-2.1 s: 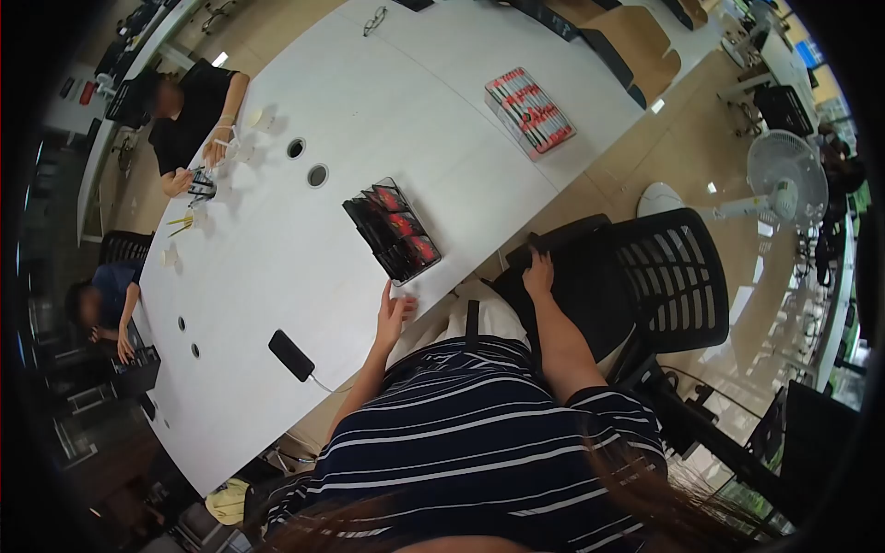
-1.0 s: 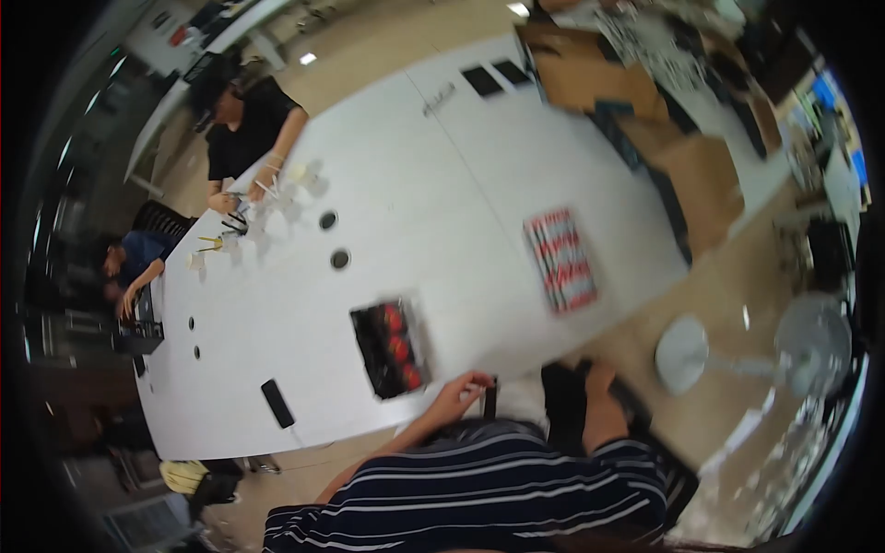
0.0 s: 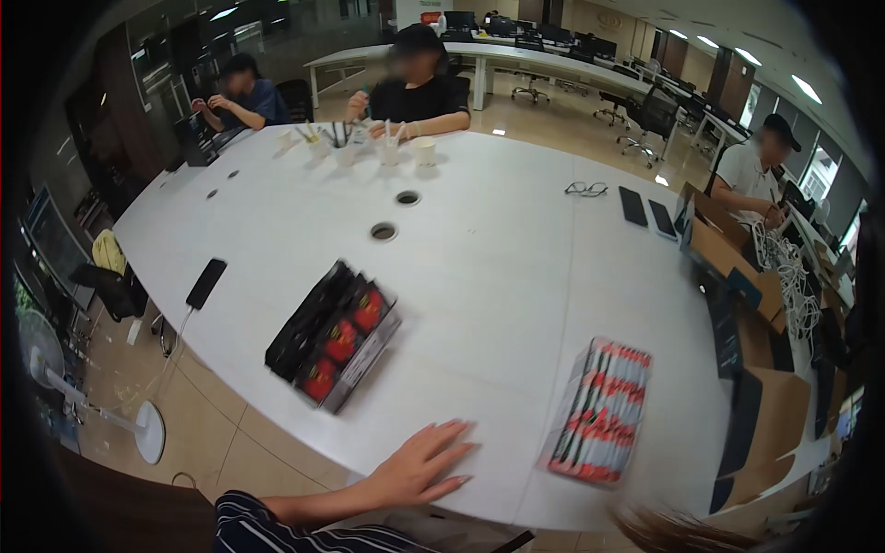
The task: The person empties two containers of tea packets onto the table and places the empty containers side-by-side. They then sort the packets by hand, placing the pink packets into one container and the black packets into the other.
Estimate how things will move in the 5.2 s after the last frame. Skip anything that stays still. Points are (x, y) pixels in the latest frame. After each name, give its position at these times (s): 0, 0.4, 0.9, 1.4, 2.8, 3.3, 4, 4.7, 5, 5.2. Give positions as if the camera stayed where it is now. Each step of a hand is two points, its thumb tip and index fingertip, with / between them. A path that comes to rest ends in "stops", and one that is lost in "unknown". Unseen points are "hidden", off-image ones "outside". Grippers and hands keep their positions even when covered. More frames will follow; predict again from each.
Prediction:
clear plastic container: (599, 412) (599, 412) (599, 412) (599, 412) (576, 405) (579, 393) (654, 394) (684, 384) (712, 388) (709, 402)
right hand: outside outside outside outside (528, 470)/(577, 470) (543, 463)/(533, 449) (621, 466)/(619, 453) (669, 447)/(665, 434) (693, 452)/(695, 439) (680, 467)/(727, 457)

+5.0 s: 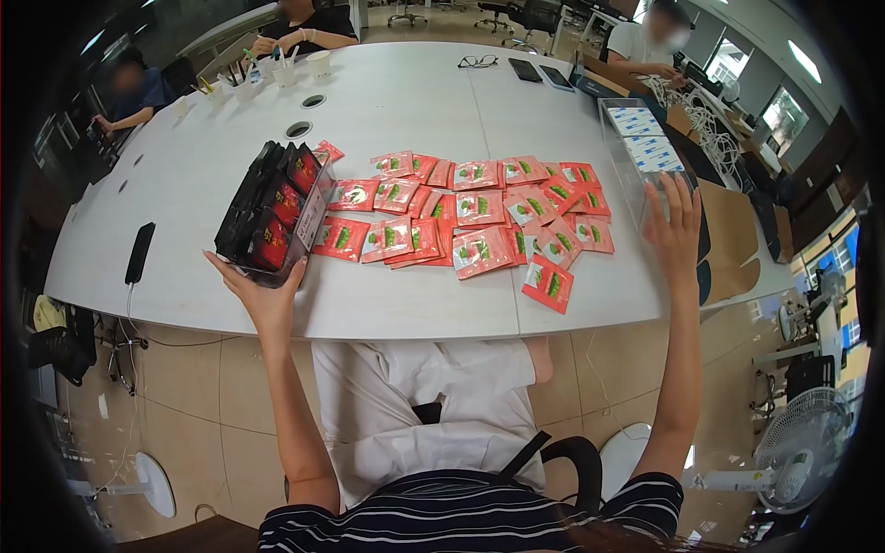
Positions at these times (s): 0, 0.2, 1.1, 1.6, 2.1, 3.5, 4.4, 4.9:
clear plastic container: (644, 158) (648, 169) (651, 222) (653, 223) (657, 224) (661, 226) (653, 221) (650, 219)
clear plastic container: (279, 216) (281, 215) (273, 235) (421, 176) (530, 160) (448, 131) (234, 224) (229, 226)
left hand: (301, 260)/(209, 252) (305, 261)/(208, 251) (291, 273)/(194, 267) (442, 236)/(404, 166) (529, 216)/(579, 173) (429, 177)/(490, 169) (241, 246)/(165, 245) (244, 261)/(168, 262)
right hand: (655, 217)/(650, 183) (651, 233)/(688, 191) (644, 253)/(705, 257) (640, 255)/(703, 256) (641, 255)/(704, 251) (621, 259)/(633, 240) stops

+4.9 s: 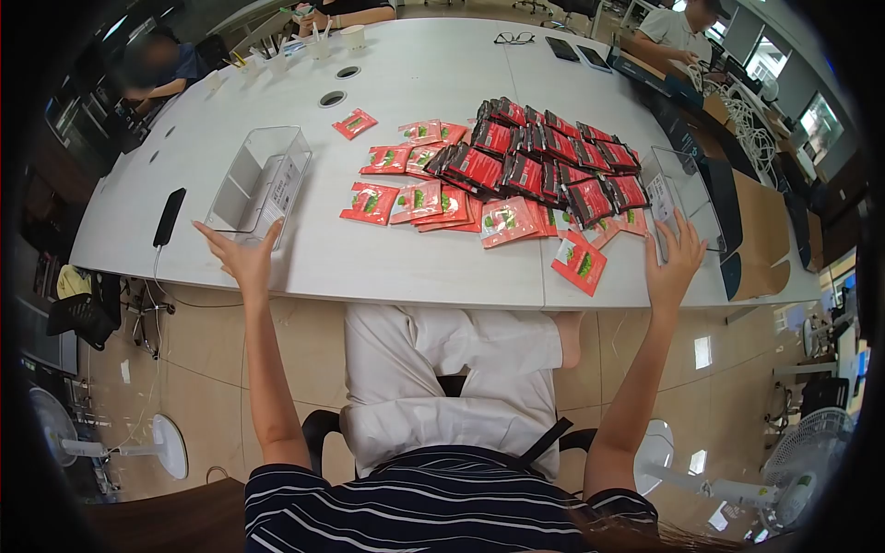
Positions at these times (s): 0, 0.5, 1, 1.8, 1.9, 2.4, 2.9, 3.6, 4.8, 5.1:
handful of pink tea packets: hidden hidden hidden hidden hidden hidden (454, 213) (427, 202) (398, 161) (330, 170)
left hand: (273, 221)/(196, 222) (354, 542)/(408, 516) outside outside outside/(340, 548) outside (464, 367)/(477, 339) (422, 236)/(398, 180) (406, 217)/(366, 165) (414, 232)/(396, 186)
right hand: (653, 237)/(661, 223) (658, 238)/(664, 226) (661, 238)/(665, 227) (668, 238)/(673, 221) (689, 233)/(702, 209) unknown

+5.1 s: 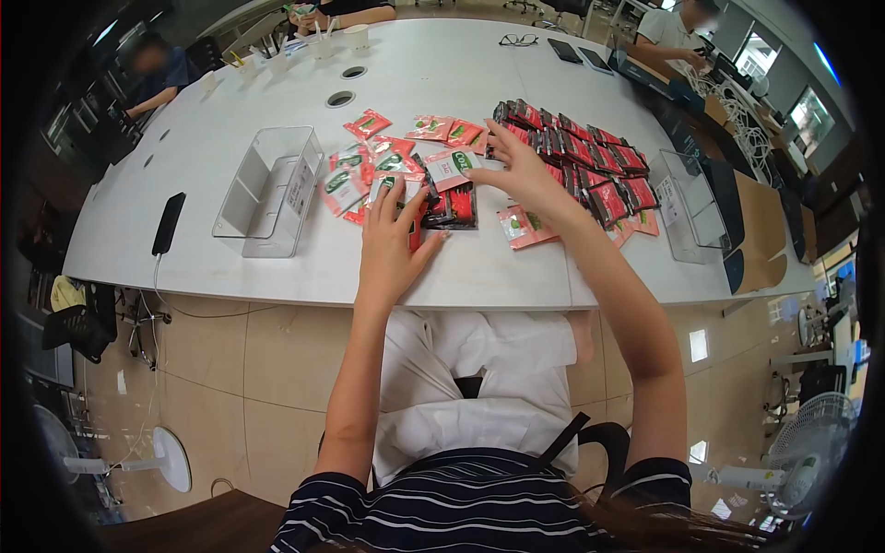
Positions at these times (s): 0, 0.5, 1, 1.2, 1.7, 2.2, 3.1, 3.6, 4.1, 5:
handful of pink and black tea packets: (532, 221) (532, 213) (514, 184) (516, 167) (515, 97) (409, 152) (395, 149) stops
handful of mostly black tea packets: hidden hidden hidden hidden hidden (501, 121) (501, 117) (477, 88) (445, 130) (445, 130)
left hand: (444, 236)/(425, 189) (438, 232)/(423, 190) (436, 233)/(422, 191) (436, 233)/(423, 193) (438, 235)/(420, 187) (446, 227)/(399, 167) (441, 226)/(398, 179) (439, 227)/(400, 179) (440, 226)/(402, 177) (442, 231)/(413, 178)
right hand: (469, 175)/(491, 121) (557, 234)/(521, 181) (532, 183)/(510, 162) (530, 177)/(510, 153) (514, 113)/(517, 96) (402, 157)/(406, 153) (515, 140)/(493, 114) (484, 83)/(475, 53) (465, 120)/(468, 84) (596, 245)/(575, 172)

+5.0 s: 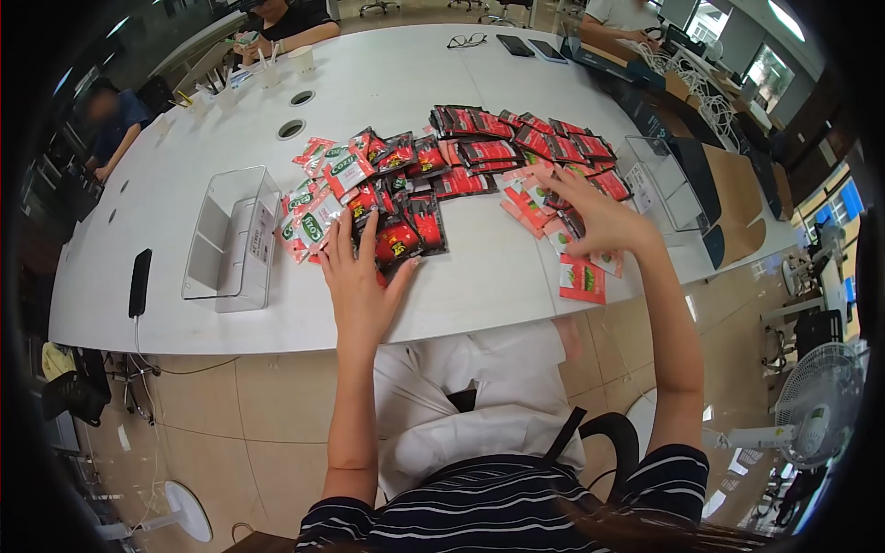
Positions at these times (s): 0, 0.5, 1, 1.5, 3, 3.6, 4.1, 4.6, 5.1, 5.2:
handful of pink and black tea packets: (550, 205) (510, 190) (512, 185) (518, 174) (401, 156) (399, 164) stops
few black and red tea packets: hidden hidden hidden hidden (462, 118) (449, 118) (478, 107) (527, 136) (578, 186) (578, 186)
left hand: (412, 262)/(374, 212) (412, 261)/(376, 213) (415, 265)/(377, 214) (415, 262)/(380, 214) (417, 266)/(385, 208) (413, 263)/(389, 211) (417, 263)/(393, 211) (444, 286)/(411, 218) stops
right hand: (572, 250)/(542, 178) (534, 206)/(515, 175) (535, 211)/(522, 166) (541, 187)/(533, 156) (402, 148)/(425, 152) (458, 157)/(441, 111) (491, 108)/(487, 99) (527, 125)/(528, 119) (592, 233)/(573, 181) (588, 282)/(580, 216)

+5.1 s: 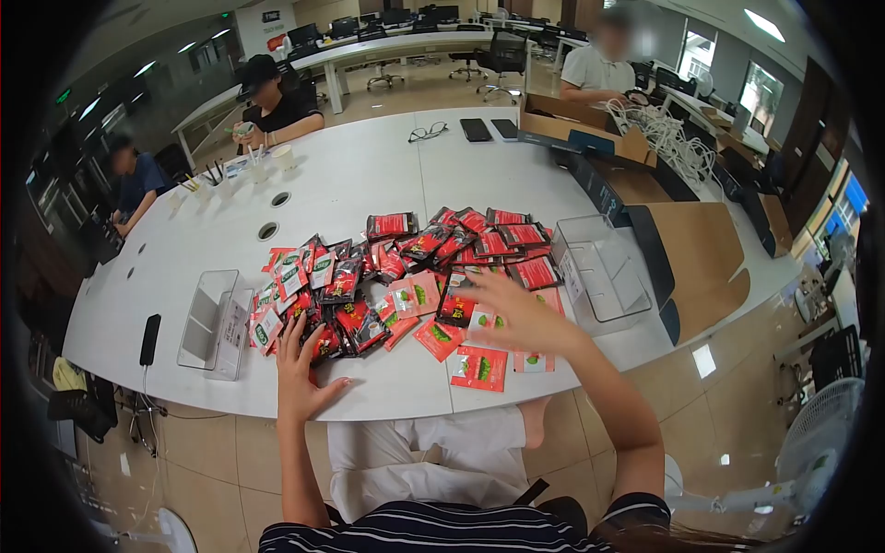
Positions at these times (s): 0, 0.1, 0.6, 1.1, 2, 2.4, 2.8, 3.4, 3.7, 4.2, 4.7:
black and red tea packet: hidden hidden hidden hidden hidden hidden hidden (463, 262) (457, 245) (395, 268) (388, 281)
left hand: (352, 382)/(323, 328) (350, 378)/(326, 329) (423, 384)/(416, 336) (420, 384)/(414, 340) unknown
right hand: (468, 343)/(458, 292) (477, 384)/(470, 323) (441, 367)/(449, 303) (478, 338)/(504, 291) (448, 357)/(444, 314) (474, 336)/(453, 304) (455, 318)/(456, 268) (470, 289)/(458, 258) (462, 251)/(470, 225) (400, 268)/(411, 244) (381, 268)/(373, 213)

